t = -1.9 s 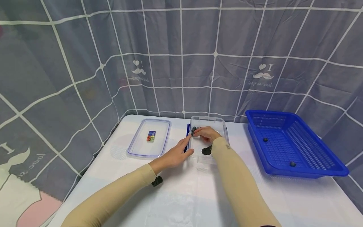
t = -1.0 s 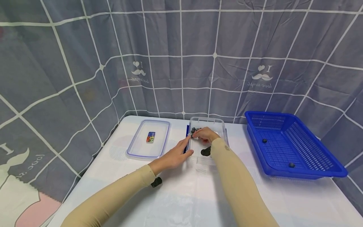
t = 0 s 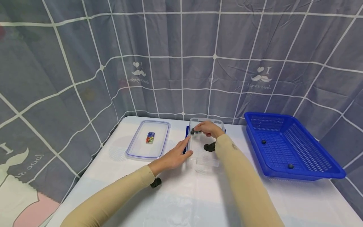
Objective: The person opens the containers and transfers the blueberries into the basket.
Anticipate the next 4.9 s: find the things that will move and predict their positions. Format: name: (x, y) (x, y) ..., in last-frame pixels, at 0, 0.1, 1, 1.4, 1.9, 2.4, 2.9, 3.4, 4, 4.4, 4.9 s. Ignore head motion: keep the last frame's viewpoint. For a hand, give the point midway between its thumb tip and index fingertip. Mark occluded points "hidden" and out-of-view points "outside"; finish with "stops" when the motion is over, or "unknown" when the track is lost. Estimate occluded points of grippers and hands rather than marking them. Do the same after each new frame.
dark blueberry: (193, 129) (194, 128) (214, 116) (229, 113) (254, 121) (265, 133) (269, 139) (264, 147) stops
right hand: (193, 130) (193, 129) (213, 116) (229, 113) (253, 122) (270, 134) (274, 139) (265, 132) (236, 117) (219, 118) (204, 120)

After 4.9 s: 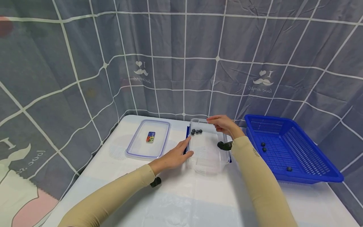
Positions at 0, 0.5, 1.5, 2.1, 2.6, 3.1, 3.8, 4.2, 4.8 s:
dark blueberry: (201, 131) (201, 131) (201, 131) (200, 132) (201, 132) (201, 132) (202, 123) (206, 119) (220, 116)
right hand: (206, 121) (200, 124) (199, 130) (199, 132) (199, 133) (200, 132) (200, 123) (205, 118) (219, 115)

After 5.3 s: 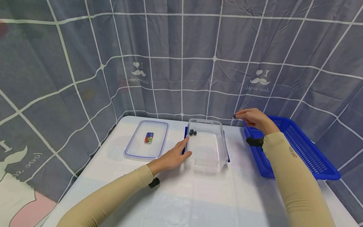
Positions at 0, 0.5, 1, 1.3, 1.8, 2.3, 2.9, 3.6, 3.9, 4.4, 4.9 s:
dark blueberry: (234, 115) (251, 121) (261, 131) (265, 139) (266, 144) stops
right hand: (234, 116) (252, 120) (261, 133) (270, 140) (272, 144) (258, 135) (238, 123) (218, 122) (209, 122) (200, 124) (196, 128)

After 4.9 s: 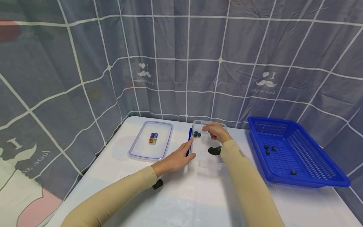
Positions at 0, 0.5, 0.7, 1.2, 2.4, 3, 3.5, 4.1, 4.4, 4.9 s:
dark blueberry: (199, 135) (199, 135) (199, 135) (199, 135) (199, 133) (200, 129) (205, 123) (221, 118) (232, 118) (248, 121)
right hand: (201, 129) (199, 132) (198, 133) (197, 134) (198, 133) (198, 129) (204, 123) (220, 118) (231, 118) (248, 121)

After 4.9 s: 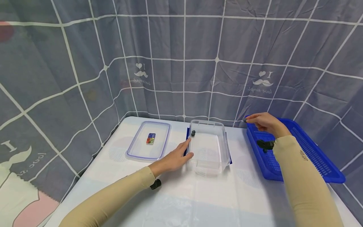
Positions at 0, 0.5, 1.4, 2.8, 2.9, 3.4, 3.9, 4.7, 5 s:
dark blueberry: (245, 120) (259, 130) (271, 142) (278, 152) stops
right hand: (245, 120) (258, 130) (270, 143) (217, 121) (214, 122) (201, 124) (196, 129) (192, 134) (192, 135)

